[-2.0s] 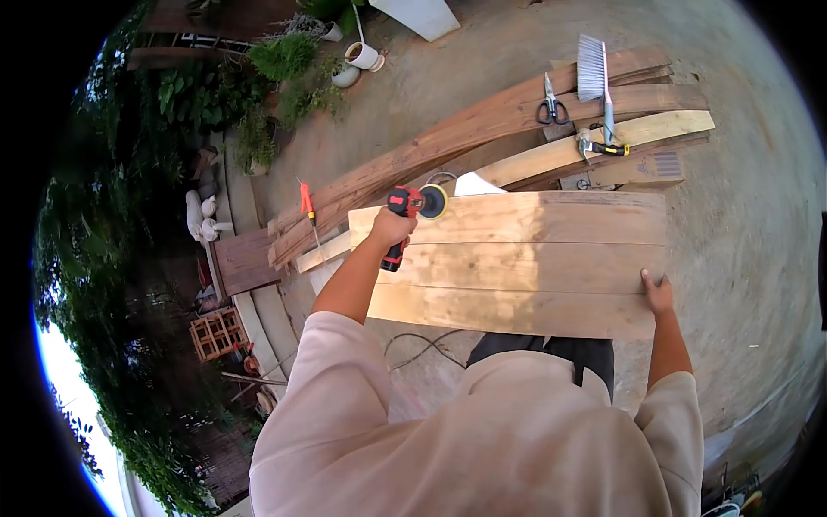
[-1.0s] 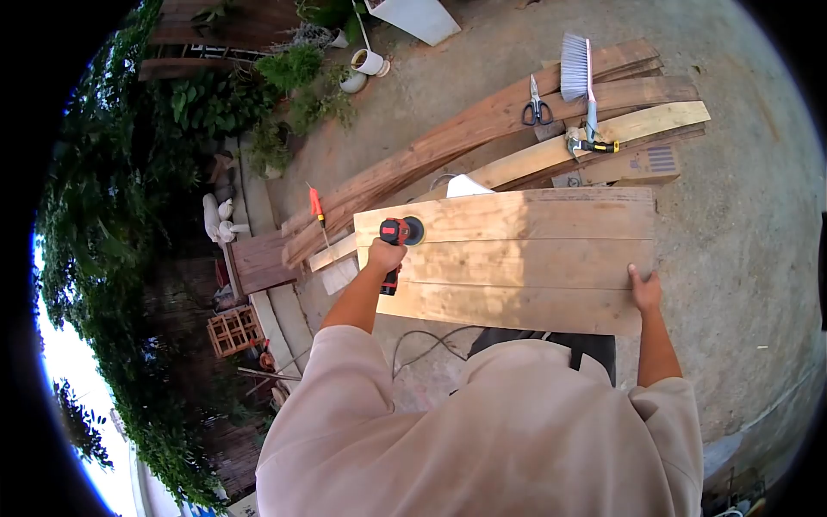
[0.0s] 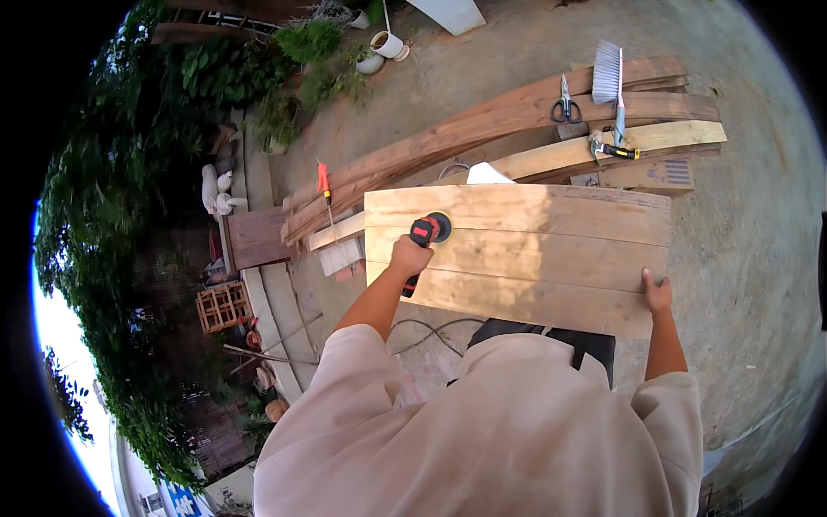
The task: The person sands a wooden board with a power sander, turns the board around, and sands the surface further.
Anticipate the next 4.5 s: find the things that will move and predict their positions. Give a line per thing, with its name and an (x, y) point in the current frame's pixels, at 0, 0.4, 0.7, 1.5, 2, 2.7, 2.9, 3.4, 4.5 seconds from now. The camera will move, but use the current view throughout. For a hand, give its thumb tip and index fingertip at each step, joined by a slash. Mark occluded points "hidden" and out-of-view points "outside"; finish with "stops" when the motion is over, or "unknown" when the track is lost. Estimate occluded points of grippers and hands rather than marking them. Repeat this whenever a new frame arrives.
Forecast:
red and black cordless drill with sanding disc: (424, 233) (423, 241) (444, 237) (449, 235) (451, 237) (443, 245) (450, 245) (455, 239) (440, 235)
left hand: (429, 252)/(423, 254) (432, 259)/(427, 263) (449, 257)/(445, 260) (456, 256)/(453, 257) (462, 259)/(460, 257) (456, 269)/(453, 266) (461, 269)/(459, 265) (459, 263)/(458, 261) (442, 255)/(440, 259)

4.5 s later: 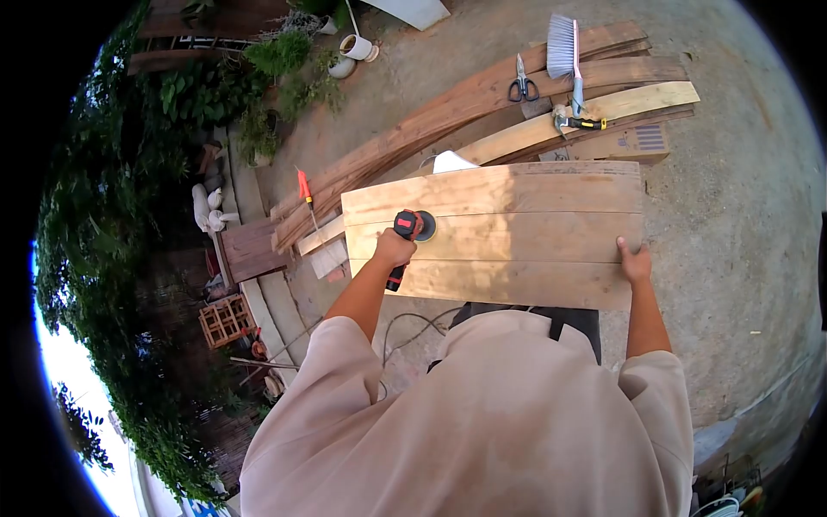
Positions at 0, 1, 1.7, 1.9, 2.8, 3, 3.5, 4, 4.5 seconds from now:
red and black cordless drill with sanding disc: (407, 226) (412, 232) (409, 236) (414, 244) (392, 238) (398, 235) (397, 228) (405, 226) (387, 255)
left hand: (411, 245)/(410, 249) (420, 253)/(419, 253) (416, 256)/(414, 258) (415, 264)/(412, 265) (409, 257)/(407, 256) (411, 254)/(409, 252) (403, 246)/(402, 247) (409, 245)/(408, 246) (395, 271)/(393, 274)

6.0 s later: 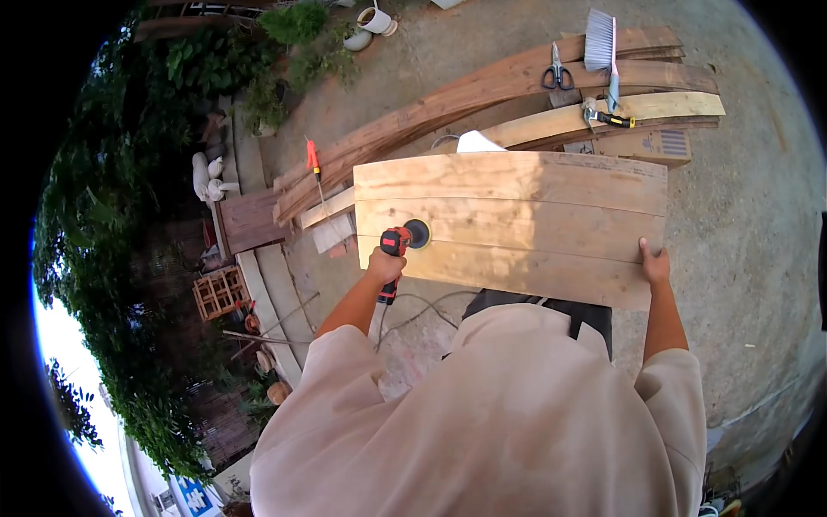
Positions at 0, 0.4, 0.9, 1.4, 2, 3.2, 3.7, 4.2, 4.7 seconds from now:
red and black cordless drill with sanding disc: (394, 242) (386, 240) (392, 242) (411, 246) (394, 245) (399, 252) (391, 227) stops
wide three-plank wooden board: (512, 224) (512, 223) (513, 226) (490, 212) stops
left hand: (399, 260)/(398, 260) (396, 259)/(393, 260) (406, 262)/(404, 260) (414, 258)/(418, 249) (392, 233)/(385, 230) (397, 240)/(390, 240) (391, 214)/(383, 214) stops
right hand: (640, 240)/(656, 248) (639, 239)/(656, 247) (641, 239)/(664, 245) (401, 267)/(426, 263) (402, 261)/(409, 263) (407, 268)/(415, 271) (397, 242)/(404, 241) stops

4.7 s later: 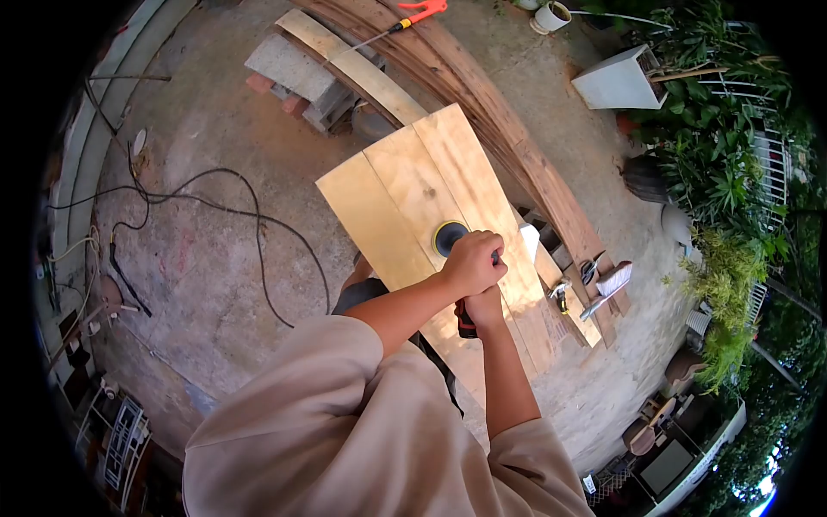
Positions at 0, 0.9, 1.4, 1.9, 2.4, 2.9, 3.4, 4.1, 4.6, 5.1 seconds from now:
red and black cordless drill with sanding disc: (472, 261) (471, 282) (470, 282) (471, 276) (473, 279) (472, 282) (443, 278) (456, 303) (477, 307) (500, 279)
left hand: (498, 265)/(495, 258) (495, 289)/(492, 281) (495, 285)/(491, 277) (494, 278)/(491, 270) (494, 282)/(491, 274) (494, 284)/(490, 277) (461, 275)/(457, 270) (475, 303)/(471, 298) (498, 308)/(496, 303) (522, 281)/(519, 274)
right hand: (459, 283)/(458, 282) (458, 301)/(457, 307) (457, 300)/(456, 310) (457, 296)/(457, 304) (457, 300)/(457, 308) (456, 302)/(456, 310) (432, 303)/(437, 306) (442, 324)/(446, 328) (462, 327)/(463, 334) (485, 300)/(485, 306)

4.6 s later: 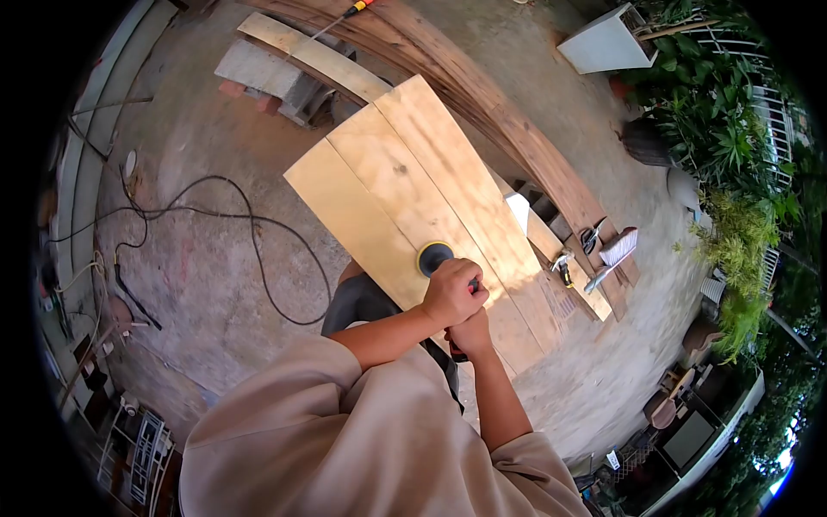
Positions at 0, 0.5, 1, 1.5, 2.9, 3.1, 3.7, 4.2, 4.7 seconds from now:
red and black cordless drill with sanding disc: (457, 286) (481, 253) (492, 263) (495, 276) (491, 269) (491, 275) (478, 250) (501, 307) (436, 301)
left hand: (480, 285)/(476, 280) (504, 253)/(499, 246) (516, 263)/(512, 256) (517, 276)/(513, 270) (517, 266)/(512, 259) (517, 272)/(512, 265) (503, 245)/(496, 240) (518, 319)/(517, 288) (447, 325)/(446, 301)
right hand: (445, 309)/(447, 316) (467, 277)/(469, 284) (478, 287)/(479, 293) (479, 298)/(480, 305) (485, 292)/(485, 297) (484, 295)/(485, 298) (472, 276)/(475, 284) (484, 324)/(485, 325) (440, 364)/(468, 325)

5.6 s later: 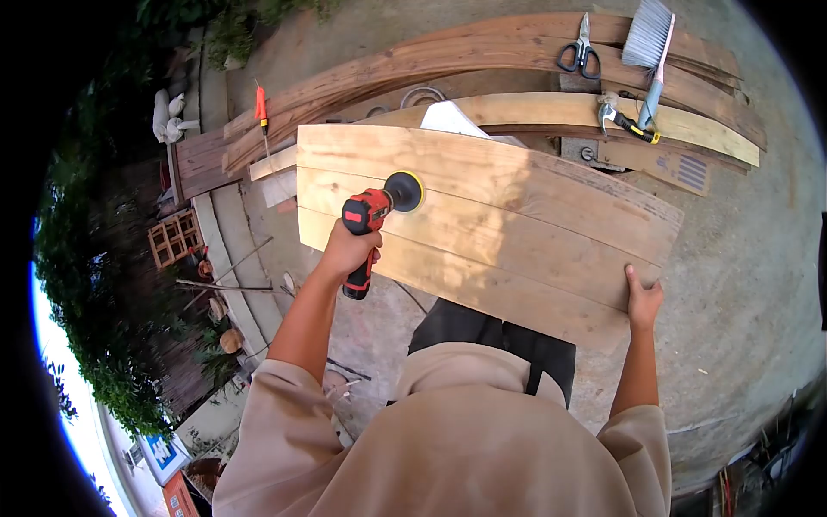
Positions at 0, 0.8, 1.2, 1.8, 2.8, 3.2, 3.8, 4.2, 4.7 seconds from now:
red and black cordless drill with sanding disc: (367, 213) (359, 215) (366, 223) (360, 227) (371, 241) (372, 246) (361, 245) (367, 256) (370, 257)
wide three-plank wooden board: (490, 231) (486, 231) (484, 229) (484, 227) (483, 219) (480, 215) stops
left hand: (376, 235)/(374, 230) (371, 239)/(367, 237) (374, 243)/(369, 243) (370, 248)/(367, 248) (380, 263)/(376, 262) (382, 271)/(379, 268) (377, 270)/(374, 269) (381, 281)/(379, 280) (380, 280)/(378, 279)
right hand: (629, 266)/(640, 270) (630, 267)/(640, 270) (629, 268)/(641, 271) (630, 267)/(641, 269) (629, 283)/(633, 285) stops

